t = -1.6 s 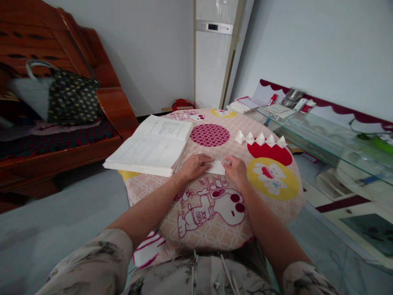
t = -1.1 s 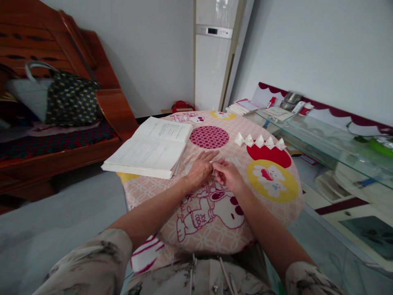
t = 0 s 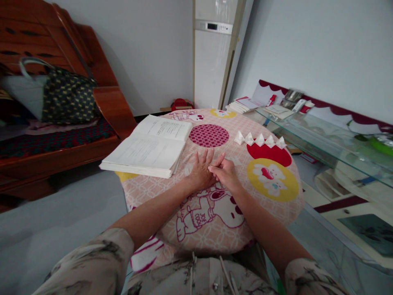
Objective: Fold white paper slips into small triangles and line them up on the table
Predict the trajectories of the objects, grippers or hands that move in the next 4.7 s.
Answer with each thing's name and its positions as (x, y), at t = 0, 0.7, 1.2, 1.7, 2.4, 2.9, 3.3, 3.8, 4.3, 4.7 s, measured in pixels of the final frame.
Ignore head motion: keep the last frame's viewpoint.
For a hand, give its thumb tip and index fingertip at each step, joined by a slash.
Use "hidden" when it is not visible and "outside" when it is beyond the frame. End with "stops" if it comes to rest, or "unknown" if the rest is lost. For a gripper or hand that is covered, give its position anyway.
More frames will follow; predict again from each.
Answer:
white paper slip: hidden hidden hidden (214, 167) (214, 167) (214, 168) (216, 172) (222, 161) (219, 162) (215, 164)
left hand: (218, 177)/(221, 155) (219, 180)/(222, 154) (219, 181)/(222, 156) (204, 158)/(206, 155) (217, 169)/(207, 145) (218, 176)/(213, 148) (212, 164)/(209, 142) (210, 166)/(212, 145) stops
right hand: (209, 167)/(213, 168) (209, 167)/(213, 170) (210, 165)/(215, 170) (222, 163)/(221, 159) (217, 167)/(217, 163) (217, 169)/(218, 165) (222, 168)/(223, 168) (228, 160)/(231, 162) (224, 160)/(227, 164) (217, 167)/(218, 164)

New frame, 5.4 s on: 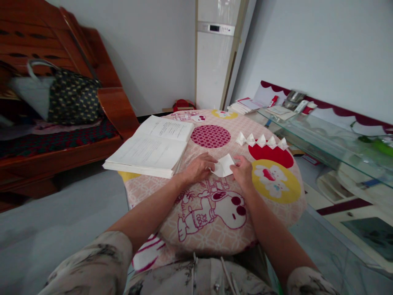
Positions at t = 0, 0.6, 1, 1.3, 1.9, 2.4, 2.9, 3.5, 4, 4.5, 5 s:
left hand: (211, 171)/(214, 174) (210, 172)/(214, 172) (214, 166)/(213, 167) (214, 165)/(213, 166) (215, 165)/(214, 166) (214, 165)/(214, 166) (215, 165)/(213, 166) (215, 171)/(216, 174) (209, 173)/(207, 178) (213, 172)/(214, 160) (202, 164)/(210, 156)
right hand: (231, 167)/(231, 158) (226, 179)/(217, 177) (228, 181)/(219, 180) (228, 181)/(219, 181) (227, 179)/(217, 177) (224, 180)/(217, 179) stops

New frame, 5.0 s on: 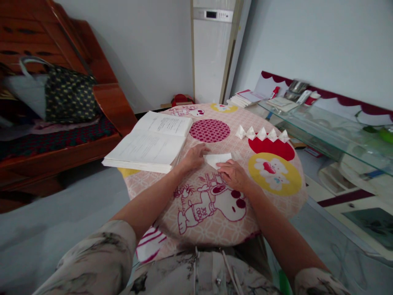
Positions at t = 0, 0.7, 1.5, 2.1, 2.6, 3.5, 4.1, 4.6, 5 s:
left hand: (202, 159)/(210, 151) (211, 164)/(215, 163) (211, 169)/(219, 171) (212, 174)/(220, 177) (212, 175)/(220, 178) (210, 175)/(219, 177) (212, 177)/(220, 176) stops
right hand: (223, 173)/(218, 176) (227, 171)/(224, 171) (226, 172)/(220, 173) (230, 168)/(226, 170) (223, 163)/(222, 166) (223, 162)/(222, 165) (223, 162)/(222, 165) (223, 162)/(222, 165) (228, 157)/(227, 160)

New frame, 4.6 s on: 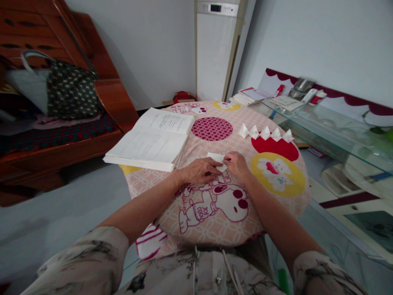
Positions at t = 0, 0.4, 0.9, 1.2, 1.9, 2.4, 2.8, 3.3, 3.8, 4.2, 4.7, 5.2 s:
left hand: (215, 178)/(222, 176) (215, 179)/(222, 176) (215, 178)/(223, 176) (216, 179)/(223, 177) (216, 179)/(222, 177) (217, 179)/(222, 177) (219, 183)/(222, 177) stops
right hand: (224, 161)/(224, 163) (230, 156)/(229, 159) (228, 166)/(226, 166) (227, 166)/(226, 167) (228, 167)/(227, 166) (244, 159)/(240, 160) (231, 158)/(227, 155) (228, 159)/(224, 156) (229, 158)/(225, 158) (228, 161)/(225, 164) (226, 163)/(223, 168) (225, 165)/(222, 170)

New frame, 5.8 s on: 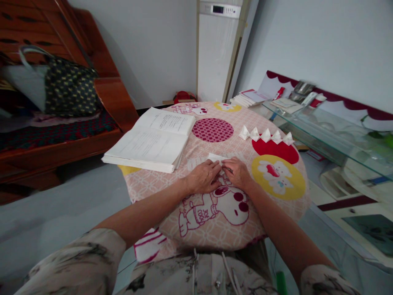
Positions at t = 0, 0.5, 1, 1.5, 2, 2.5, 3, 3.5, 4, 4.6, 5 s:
white paper slip: (219, 159) (215, 157) (220, 160) (225, 163) (220, 163) (226, 163) (219, 164) (220, 166) (217, 163) (220, 164) (226, 145)
left hand: (219, 184)/(219, 174) (223, 184)/(227, 161) (223, 185)/(221, 165) (223, 186)/(220, 166) (224, 185)/(221, 166) (224, 185)/(221, 166) (213, 161)/(214, 160) (216, 160)/(217, 147) (204, 152)/(211, 148) (214, 160)/(213, 159) (224, 156)/(226, 139)
right hand: (224, 169)/(222, 172) (223, 170)/(222, 174) (224, 170)/(224, 175) (234, 154)/(234, 153) (224, 163)/(224, 163) (241, 165)/(241, 165) (222, 164)/(222, 164) (222, 164)/(222, 165) (222, 164)/(223, 165) (229, 157)/(227, 160) (226, 149)/(221, 149)

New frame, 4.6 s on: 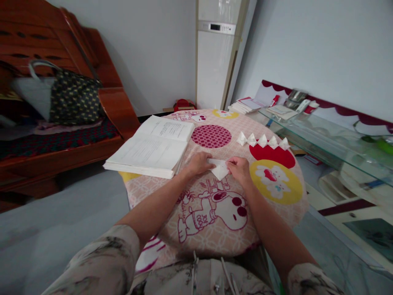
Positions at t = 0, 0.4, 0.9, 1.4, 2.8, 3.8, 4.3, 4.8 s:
white paper slip: (219, 169) (224, 150) (221, 166) (221, 169) (221, 175) (221, 175) (223, 175) (224, 173)
left hand: (213, 165)/(212, 164) (223, 162)/(223, 145) (214, 165)/(217, 158) (210, 168)/(216, 163) (212, 176)/(210, 177) (211, 177)/(212, 176) (218, 182)/(220, 171) (218, 183)/(220, 172)
right hand: (227, 163)/(225, 165) (224, 155)/(219, 154) (224, 165)/(222, 163) (230, 167)/(231, 168) (230, 171)/(231, 176) (231, 171)/(231, 176) (232, 171)/(232, 177) (235, 166)/(231, 168)

